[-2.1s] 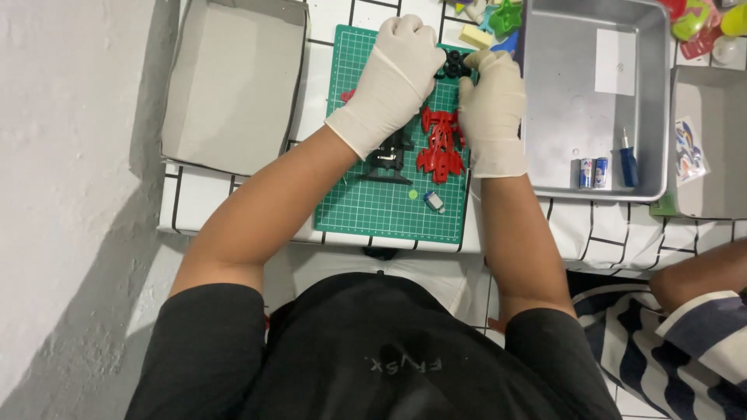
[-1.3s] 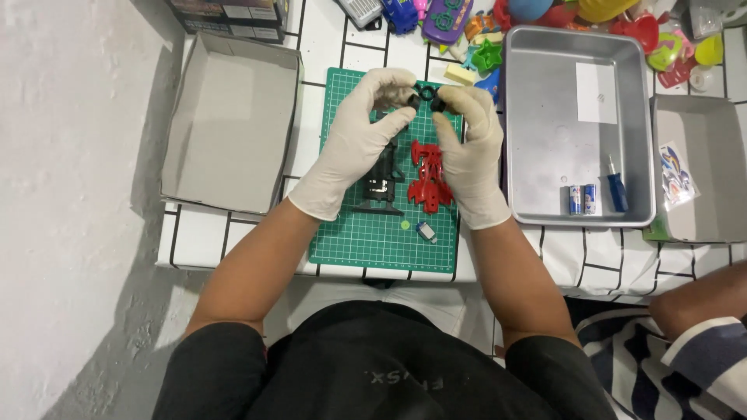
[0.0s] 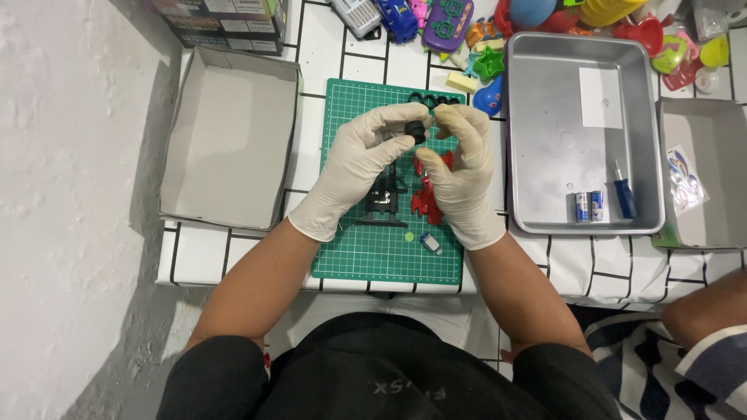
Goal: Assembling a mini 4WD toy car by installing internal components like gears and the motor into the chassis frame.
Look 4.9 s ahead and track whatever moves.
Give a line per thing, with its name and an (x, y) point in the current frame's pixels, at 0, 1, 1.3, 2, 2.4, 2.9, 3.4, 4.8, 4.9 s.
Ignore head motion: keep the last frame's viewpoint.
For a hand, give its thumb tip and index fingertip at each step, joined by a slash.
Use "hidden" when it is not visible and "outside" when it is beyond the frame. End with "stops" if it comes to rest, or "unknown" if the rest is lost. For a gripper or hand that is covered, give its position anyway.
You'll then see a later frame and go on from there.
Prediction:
black rubber tire: (414, 132) (417, 135) (419, 125) (425, 146) stops
black wheel hub: (418, 131) (419, 135) (419, 125) (425, 145) stops
black wheel hub: hidden (441, 117) (441, 117) (441, 117) (454, 131) (436, 122) (429, 122) stops
left hand: (421, 140)/(424, 107) (416, 136)/(423, 120) (416, 129)/(413, 94) (412, 113)/(407, 119) (415, 114)/(407, 124) (417, 116)/(427, 94) (418, 124)/(423, 102) (426, 130)/(431, 107) (428, 129)/(433, 110)
right hand: (416, 146)/(437, 113) (419, 138)/(425, 132) (420, 128)/(427, 118) (449, 122)/(440, 113) (444, 131)/(443, 126) (431, 128)/(445, 109) (424, 130)/(437, 113) stops

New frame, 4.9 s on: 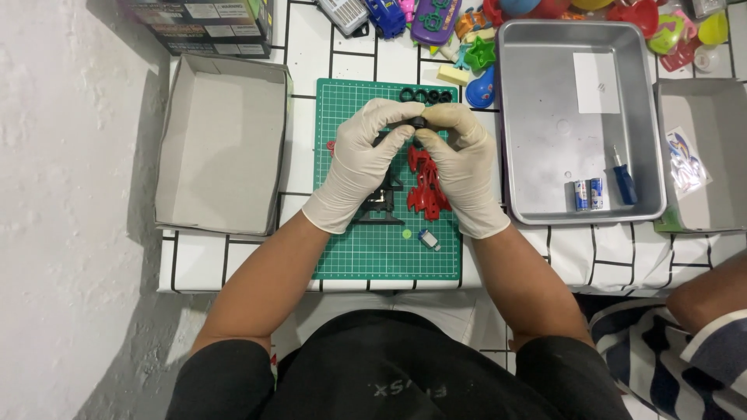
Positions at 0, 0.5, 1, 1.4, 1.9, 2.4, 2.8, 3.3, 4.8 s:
black rubber tire: (418, 121) (434, 103) (424, 123) stops
black rubber tire: (406, 94) (406, 95) (406, 95) (393, 99) (408, 107) (413, 105) (422, 109) (421, 114) hidden
black wheel hub: (418, 121) (434, 103) (425, 123) stops
black wheel hub: (445, 97) (445, 97) (445, 97) (448, 109) (410, 112) (414, 105) (422, 108) (422, 114) hidden
left hand: (417, 125)/(421, 106) (414, 104)/(421, 89) (404, 100)/(400, 96) (393, 112)/(404, 86) (403, 106)/(408, 83) (415, 115)/(413, 90) (419, 118)/(425, 91) (415, 111)/(428, 98) (407, 93)/(406, 87)
right hand: (414, 128)/(427, 113) (425, 113)/(440, 91) (452, 113)/(447, 85) (447, 112)/(446, 96) (410, 119)/(423, 101) (410, 116)/(423, 99) (421, 116)/(433, 97) (420, 119)/(430, 113) (430, 104)/(429, 92)

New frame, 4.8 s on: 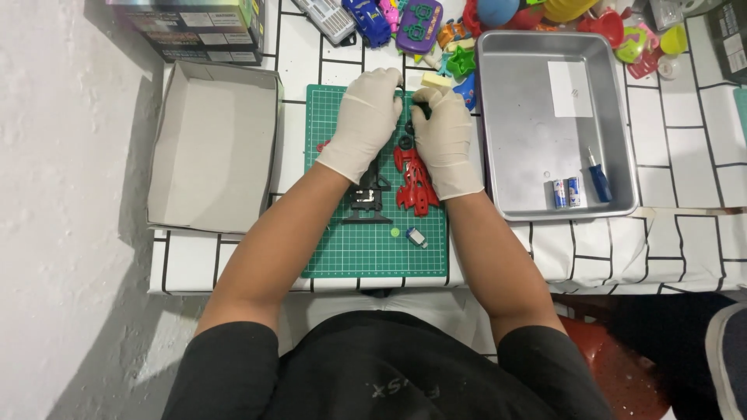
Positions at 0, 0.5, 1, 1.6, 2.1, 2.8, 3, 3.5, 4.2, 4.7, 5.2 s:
black rubber tire: (405, 142) (405, 142) (405, 142) (405, 142) (405, 142) (405, 142) (405, 142) (405, 142) (405, 142) (405, 142) (407, 124)
black rubber tire: (399, 89) (388, 98) (394, 98) (399, 101) (404, 108) (395, 105) (396, 107) (412, 106) (407, 102) stops
black wheel hub: (405, 142) (405, 142) (405, 142) (405, 142) (405, 142) (405, 142) (405, 142) (405, 142) (405, 142) (405, 142) (407, 124)
black wheel hub: (423, 108) (405, 102) (400, 104) (400, 102) (404, 108) (395, 105) (396, 107) (412, 106) (407, 102) stops
left hand: (394, 97)/(393, 91) (387, 101)/(393, 78) (391, 104)/(396, 80) (402, 112)/(402, 83) (405, 117)/(406, 91) (394, 105)/(391, 79) (397, 105)/(393, 90) (369, 94)/(373, 74) (371, 100)/(382, 90) stops
right hand: (417, 108)/(415, 96) (403, 107)/(409, 89) (396, 110)/(409, 95) (408, 106)/(424, 77) (401, 117)/(411, 98) (405, 112)/(415, 86) (391, 124)/(409, 83) (412, 109)/(416, 95) (419, 116)/(410, 102) (419, 119)/(415, 110) (409, 122)/(408, 111)

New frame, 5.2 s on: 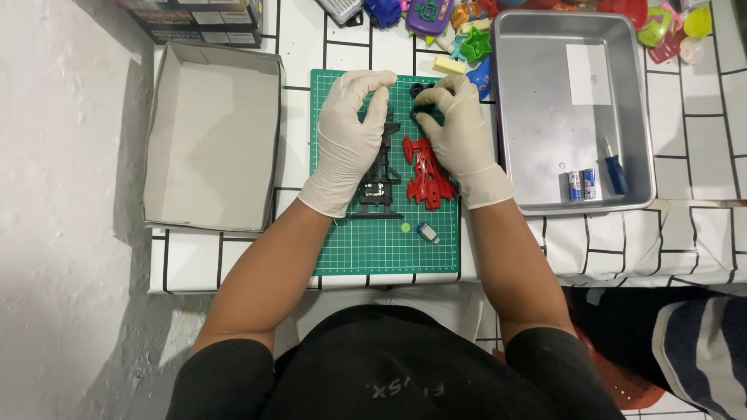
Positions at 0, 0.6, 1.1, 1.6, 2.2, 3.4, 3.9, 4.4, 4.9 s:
left hand: (380, 89)/(394, 79) (367, 83)/(379, 68) (360, 110)/(304, 31) (327, 101)/(361, 56) (311, 159)/(312, 125) (457, 288)/(470, 276) (294, 89)/(284, 49) (301, 90)/(283, 54) (339, 98)/(347, 93)
right hand: (419, 113)/(418, 100) (426, 106)/(424, 94) (444, 93)/(509, 49) (460, 81)/(493, 53) (481, 92)/(467, 87) (380, 117)/(370, 115) (335, 137)/(343, 135) (342, 142)/(346, 134) (364, 121)/(366, 117)

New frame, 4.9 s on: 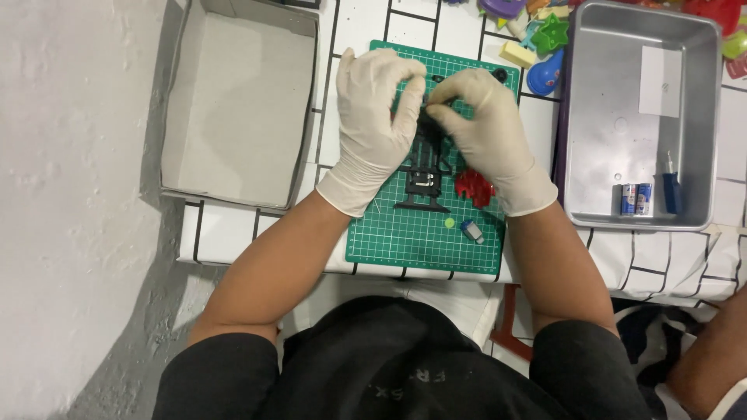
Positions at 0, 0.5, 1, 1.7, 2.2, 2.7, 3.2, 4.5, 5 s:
small red roller: hidden (445, 110) (469, 107) (459, 110) stops
left hand: (416, 80)/(422, 75) (436, 97)/(434, 110) (437, 130)/(433, 96) (429, 132)/(429, 105) (429, 130)/(428, 105) (434, 113)/(436, 80) (383, 59)/(369, 18) (437, 140)/(432, 102) (436, 133)/(429, 105)
right hand: (428, 107)/(433, 103) (442, 115)/(446, 101) (468, 110)/(471, 101) (458, 111)/(458, 101) (457, 114)/(458, 106) (472, 95)/(475, 88) (389, 160)/(386, 152) (464, 102)/(461, 103) (461, 103)/(458, 104)

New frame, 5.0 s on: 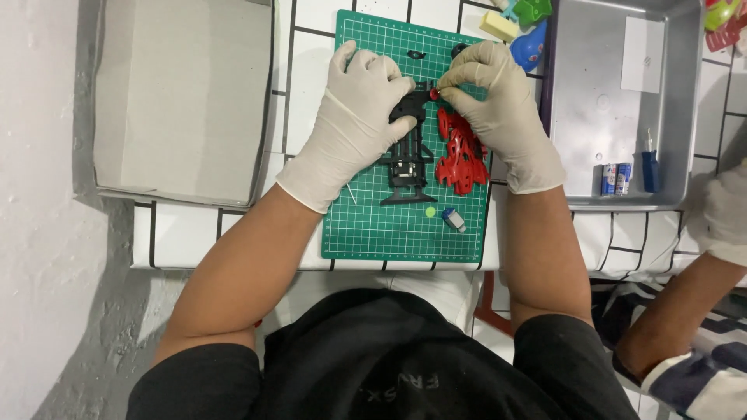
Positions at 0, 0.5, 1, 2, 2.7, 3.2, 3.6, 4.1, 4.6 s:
black toy car chassis: (406, 145) (406, 144) (406, 144) (406, 144) (405, 143) (405, 144) (404, 143) (405, 143) (396, 168)
left hand: (414, 119)/(406, 89) (414, 118)/(405, 88) (413, 117)/(408, 85) (413, 118)/(410, 83) (412, 119)/(409, 84) (412, 118)/(408, 84) (411, 118)/(407, 86) (418, 116)/(412, 77) (332, 47)/outside
right hand: (440, 86)/(437, 87) (436, 86)/(434, 88) (435, 85)/(434, 88) (436, 88)/(439, 86) (436, 89)/(437, 89) (436, 89)/(438, 92) (439, 90)/(439, 86) (469, 74)/(462, 64) (365, 104)/(364, 91)

